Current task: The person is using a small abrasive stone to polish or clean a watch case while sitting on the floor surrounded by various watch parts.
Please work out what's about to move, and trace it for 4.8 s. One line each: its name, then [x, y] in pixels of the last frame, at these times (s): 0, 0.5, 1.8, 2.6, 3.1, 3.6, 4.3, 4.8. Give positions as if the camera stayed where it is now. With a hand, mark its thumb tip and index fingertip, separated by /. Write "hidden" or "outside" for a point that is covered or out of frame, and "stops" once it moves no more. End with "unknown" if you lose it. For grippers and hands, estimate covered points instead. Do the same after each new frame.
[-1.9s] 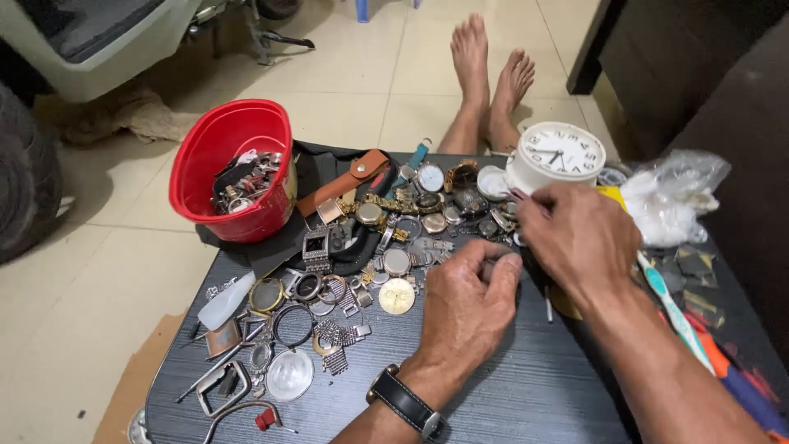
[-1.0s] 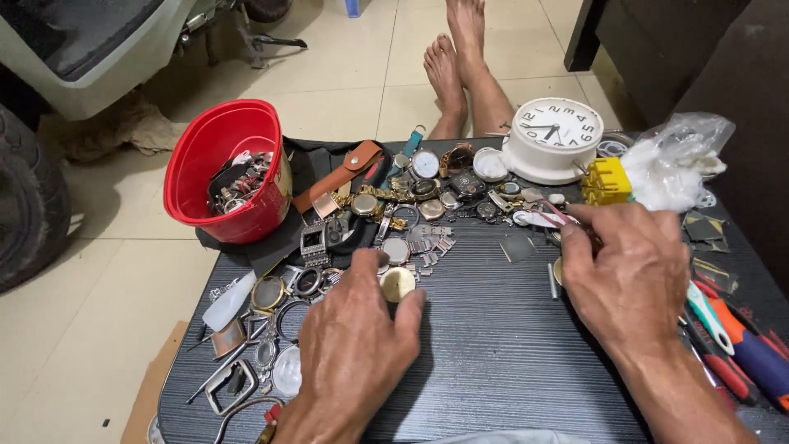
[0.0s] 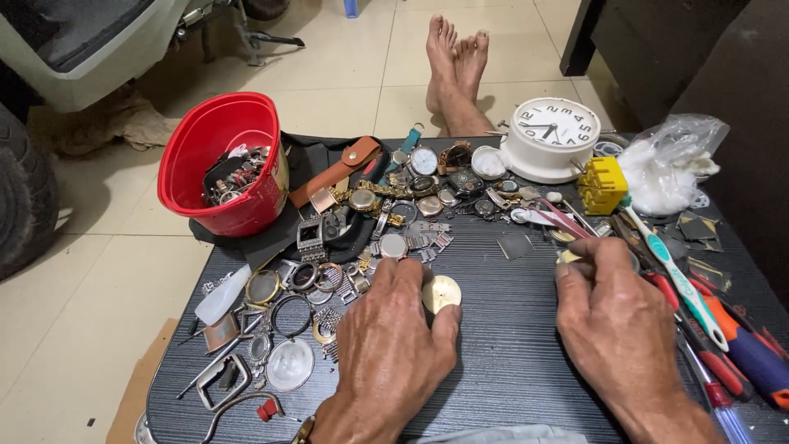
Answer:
pale gold watch dial: [441, 294] hidden [530, 265] [529, 263] stops
yellowish brass disc: [568, 258] [591, 260] stops
curved metal wire handle: [237, 400] [237, 400] [237, 400] [237, 400] [237, 400] [237, 400] [237, 400] [268, 384]
silver mesh watch band with gold ring: [325, 331] [325, 331] [402, 305] [405, 309] [406, 299] stops
left hand: [446, 309]/[425, 288] [482, 290]/[478, 293] [433, 324]/[396, 262] [436, 326]/[385, 278] [471, 369]/[417, 298] [406, 330]/[396, 312] [402, 301]/[396, 299] [244, 400]/[235, 398]
right hand: [566, 273]/[578, 255] [541, 281]/[518, 270] [542, 279]/[546, 276] [539, 278]/[543, 275] [539, 277]/[545, 272] [536, 276]/[543, 273] stops

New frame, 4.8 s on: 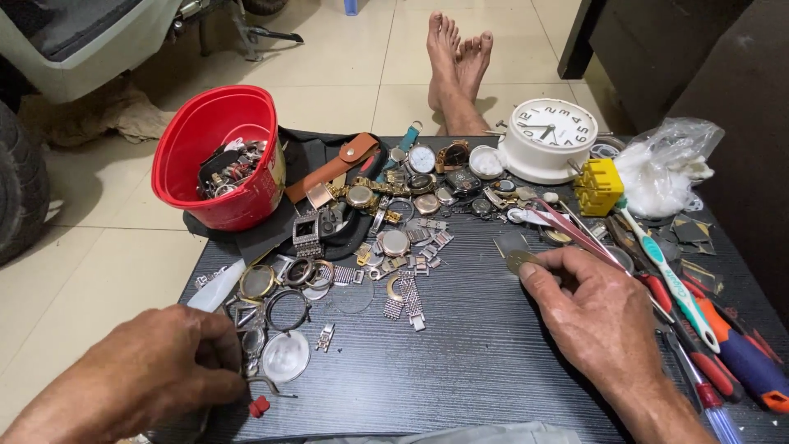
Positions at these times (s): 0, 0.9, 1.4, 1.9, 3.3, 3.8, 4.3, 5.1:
round clear plastic lid: [285, 355] [332, 341] stops
curved metal wire handle: [260, 379] [295, 340] stops
left hand: [236, 394]/[227, 392] [305, 279]/[288, 264] [288, 270]/[269, 271] [307, 279]/[297, 285] [480, 250]/[485, 252] [481, 252]/[482, 257] [473, 247]/[477, 242] [492, 251]/[476, 225]
right hand: [529, 275]/[536, 273] [530, 276]/[534, 274] [532, 274]/[538, 271] [536, 272]/[554, 259] [511, 271]/[512, 283] [512, 273]/[514, 283] [516, 269]/[517, 277] [513, 266]/[511, 275]

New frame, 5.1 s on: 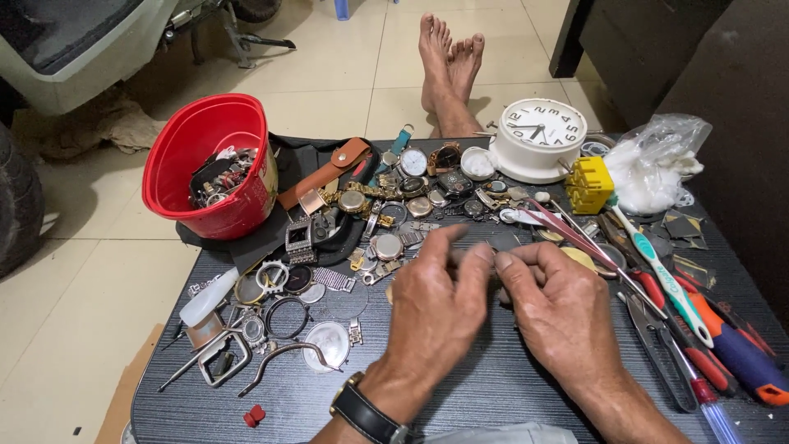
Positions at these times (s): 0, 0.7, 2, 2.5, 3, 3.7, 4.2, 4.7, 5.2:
left hand: [482, 252]/[466, 227] [482, 253]/[490, 249] [476, 257]/[484, 246] [480, 256]/[487, 246] [483, 259]/[494, 252] [486, 260]/[498, 249] [484, 259]/[492, 248] stops

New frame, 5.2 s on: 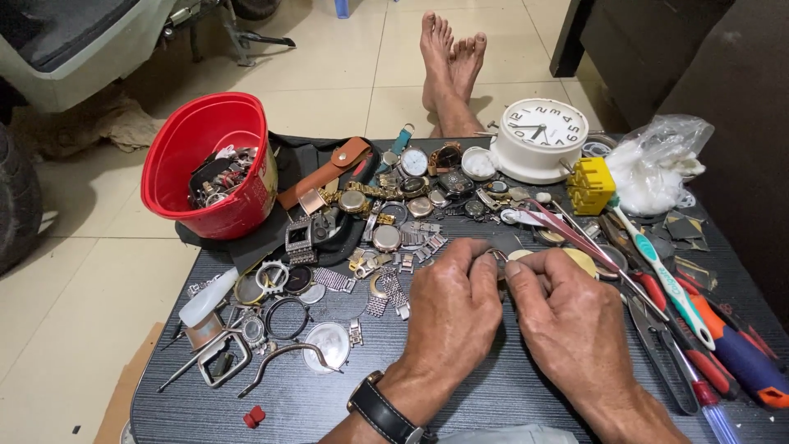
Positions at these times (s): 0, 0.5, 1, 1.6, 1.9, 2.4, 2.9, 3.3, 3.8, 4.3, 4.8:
small round metal watch case: [497, 260] [499, 263] [498, 264] [500, 260] [502, 266] [506, 266] [530, 260] [535, 255] [501, 258] [506, 262] [506, 266]
pale gold watch dial: [519, 255] [519, 255] [519, 255] [519, 255] [519, 259] [519, 264] [520, 269] [529, 274] hidden hidden hidden
left hand: [487, 263]/[491, 250] [489, 265]/[497, 252] [490, 266]/[499, 251] [488, 263]/[499, 250] [466, 254]/[469, 240] [418, 257]/[413, 265] [490, 265]/[494, 262] [503, 275]/[512, 265] [489, 256]/[492, 244] [493, 261]/[500, 251] [492, 262]/[505, 257]
right hand: [517, 276]/[516, 280] [516, 275]/[516, 283] [514, 276]/[513, 283] [515, 270]/[526, 263] [514, 275]/[514, 273] [521, 271]/[517, 272] [549, 259]/[541, 261] [549, 258]/[541, 258] [527, 272]/[529, 257] [522, 271]/[520, 273] [520, 275]/[520, 277]

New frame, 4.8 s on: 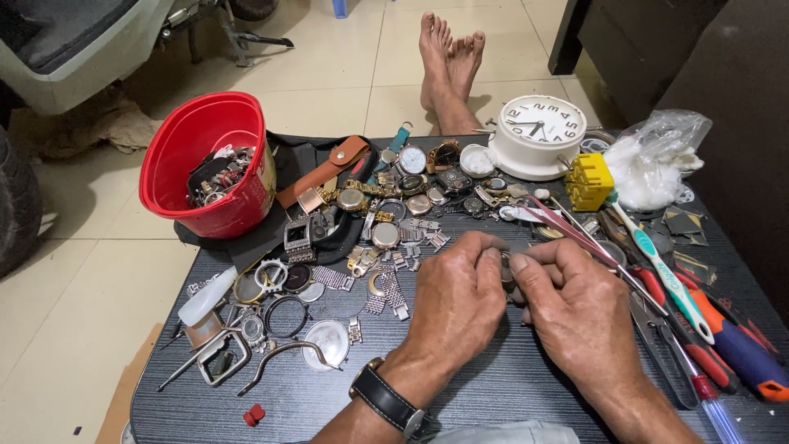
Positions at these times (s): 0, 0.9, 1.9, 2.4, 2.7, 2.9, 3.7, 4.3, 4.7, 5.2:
left hand: [492, 257]/[504, 251] [493, 260]/[502, 249] [495, 254]/[496, 225] [494, 249]/[503, 234] [496, 249]/[504, 237] [494, 250]/[506, 236] [499, 255]/[507, 242] [498, 252]/[512, 242] [511, 263]/[500, 229] [500, 264]/[505, 240]

